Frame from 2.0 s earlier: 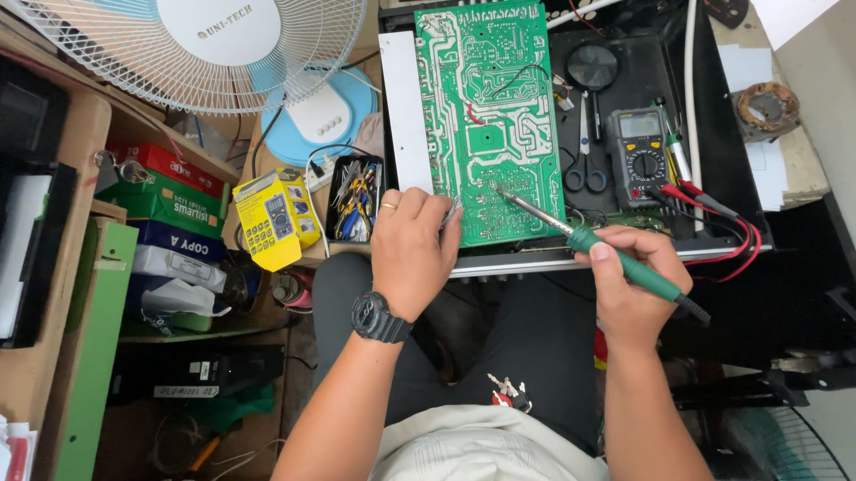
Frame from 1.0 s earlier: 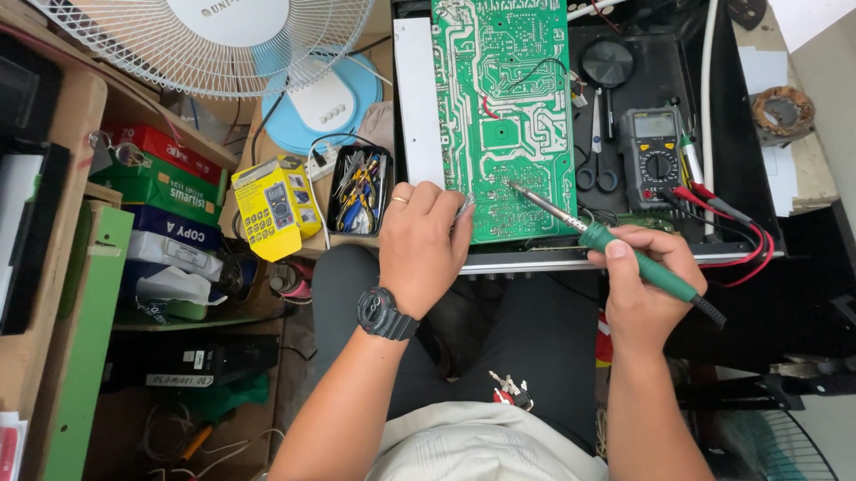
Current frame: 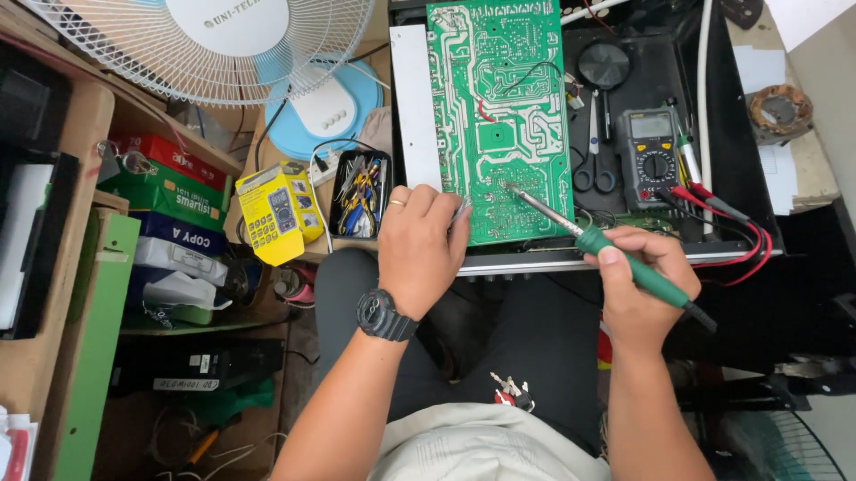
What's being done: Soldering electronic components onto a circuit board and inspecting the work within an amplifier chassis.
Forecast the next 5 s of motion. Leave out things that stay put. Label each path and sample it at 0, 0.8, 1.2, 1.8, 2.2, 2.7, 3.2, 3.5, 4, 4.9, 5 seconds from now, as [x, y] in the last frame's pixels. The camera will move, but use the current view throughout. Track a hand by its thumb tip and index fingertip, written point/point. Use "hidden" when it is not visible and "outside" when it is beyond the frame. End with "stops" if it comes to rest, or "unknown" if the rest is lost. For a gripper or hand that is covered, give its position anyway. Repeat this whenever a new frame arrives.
green-handled soldering iron: [599, 244] [598, 244] [596, 244] [598, 245] [598, 244] [595, 246] [589, 252] [585, 254] outside outside outside
right hand: [610, 242]/[618, 245] [608, 242]/[617, 245] [606, 244]/[614, 245] [609, 244]/[618, 245] [610, 243]/[618, 246] [603, 244]/[614, 247] [589, 251]/[605, 255] [594, 256]/[603, 257] outside outside outside

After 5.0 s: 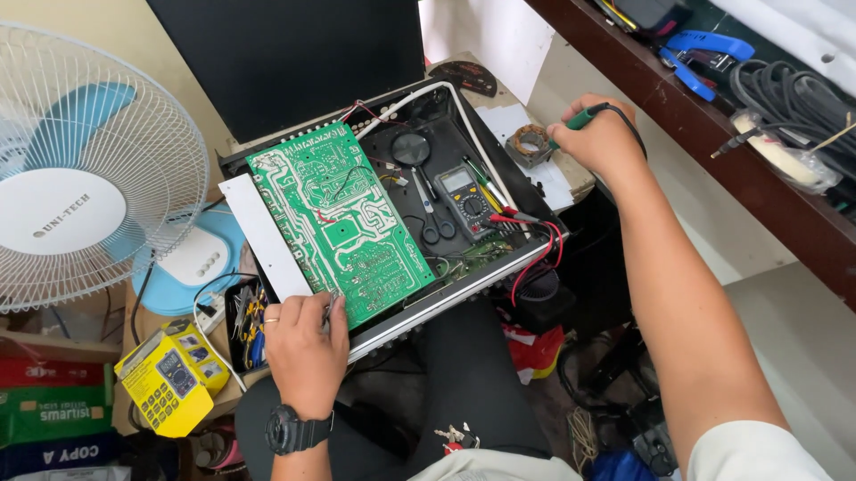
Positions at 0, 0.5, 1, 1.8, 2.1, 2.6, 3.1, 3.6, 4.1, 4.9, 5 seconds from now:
green-handled soldering iron: [575, 123] [558, 114] [547, 130] stops
left hand: [339, 299]/[329, 300] [338, 300]/[328, 299] [326, 308]/[325, 286] [371, 307]/[364, 292] [286, 299]/[247, 282] [333, 296]/[254, 271] [332, 292]/[256, 267] [332, 292]/[254, 269] [333, 291]/[255, 268] [303, 253]/[247, 232] [300, 247]/[244, 223]
right hand: [554, 127]/[564, 130] [545, 125]/[577, 92] [441, 285]/[431, 282] [422, 219]/[419, 224] [434, 215]/[445, 220] [424, 218]/[422, 211] [413, 222]/[401, 222] [410, 223]/[400, 222] [413, 226]/[399, 224] [406, 214]/[390, 210] [405, 206]/[389, 200]

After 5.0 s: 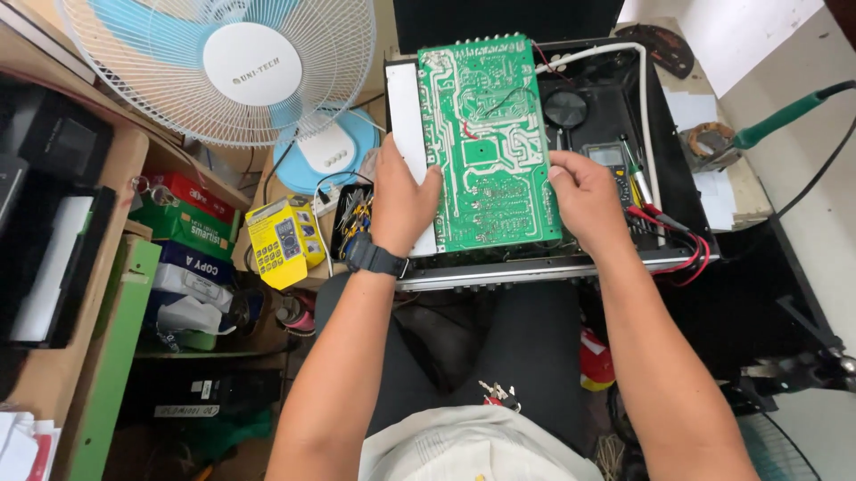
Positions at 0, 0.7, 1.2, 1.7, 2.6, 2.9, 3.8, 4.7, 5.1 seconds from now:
green circuit board with heatsink: [476, 147] [495, 129] [469, 118] [457, 108] [571, 149] [563, 159] [552, 161] stops
left hand: [436, 169]/[397, 130] [434, 152]/[407, 98] [456, 158]/[395, 90] [499, 166]/[403, 92] [491, 214]/[500, 206] [501, 215]/[506, 213] [512, 217]/[506, 215] stops
right hand: [551, 166]/[536, 154] [585, 158]/[563, 141] [542, 140]/[532, 126] [455, 117]/[484, 99] [636, 183]/[620, 185] [624, 193]/[609, 194] [619, 188]/[605, 189] stops

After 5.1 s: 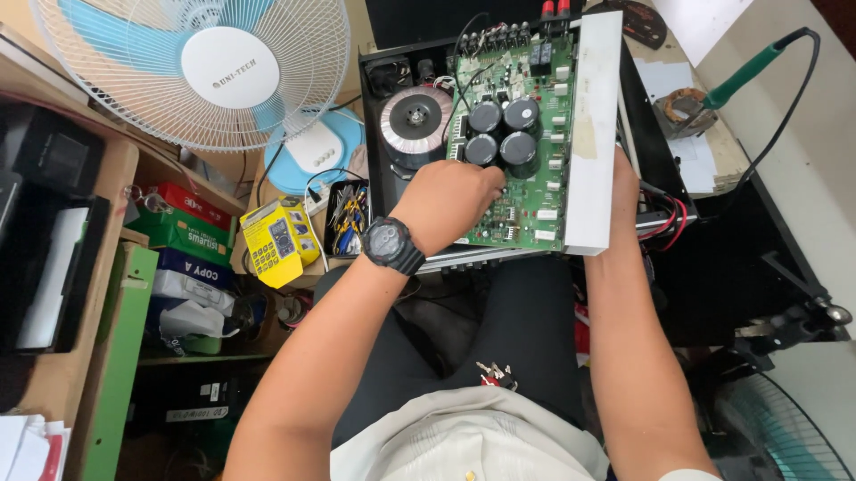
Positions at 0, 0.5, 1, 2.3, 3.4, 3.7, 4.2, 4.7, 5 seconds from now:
left hand: [491, 188]/[490, 187] [486, 191]/[489, 181] [489, 189]/[488, 187] [495, 180]/[496, 176] [499, 179]/[501, 175] [498, 173]/[502, 166] [497, 181]/[499, 173] [500, 182]/[499, 177] [499, 185]/[495, 180]
right hand: [598, 156]/[587, 157] [599, 151]/[589, 151] [598, 151]/[588, 151] [595, 149]/[588, 149] [595, 142]/[590, 141] stops

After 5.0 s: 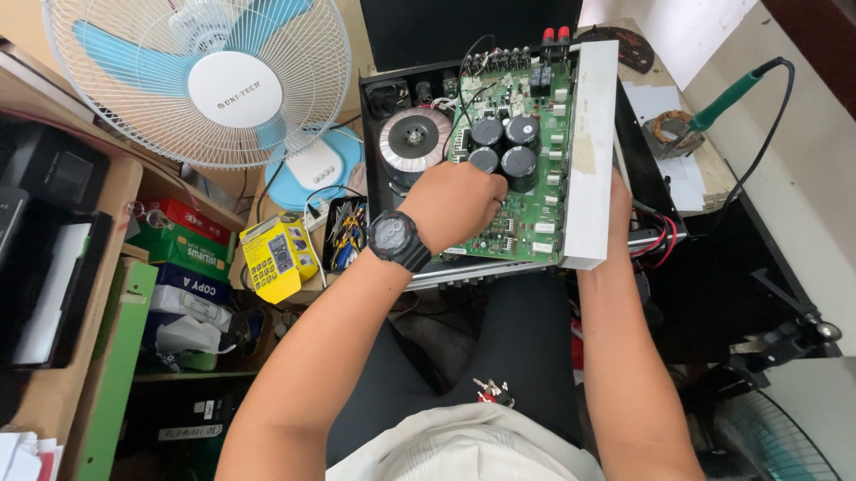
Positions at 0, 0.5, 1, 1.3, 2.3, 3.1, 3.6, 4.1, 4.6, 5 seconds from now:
green circuit board with heatsink: [532, 154] [536, 153] [536, 154] [535, 155] [537, 154] [537, 154] [539, 153] [539, 152] [525, 133] [465, 96]
left hand: [492, 204]/[488, 199] [496, 200]/[486, 199] [494, 198]/[494, 193] [494, 197]/[499, 190] [489, 195]/[493, 189] [495, 197]/[496, 191] [495, 195]/[500, 186] [496, 197]/[497, 189] [493, 185]/[497, 179] [459, 177]/[477, 158]
right hand: [580, 159]/[578, 158] [580, 157]/[578, 156] [579, 154]/[578, 154] [578, 154]/[578, 154] [575, 150]/[576, 153] [574, 146]/[576, 148] [573, 146]/[576, 149] [571, 143]/[574, 148] [584, 114]/[590, 123] [498, 29]/[492, 63]

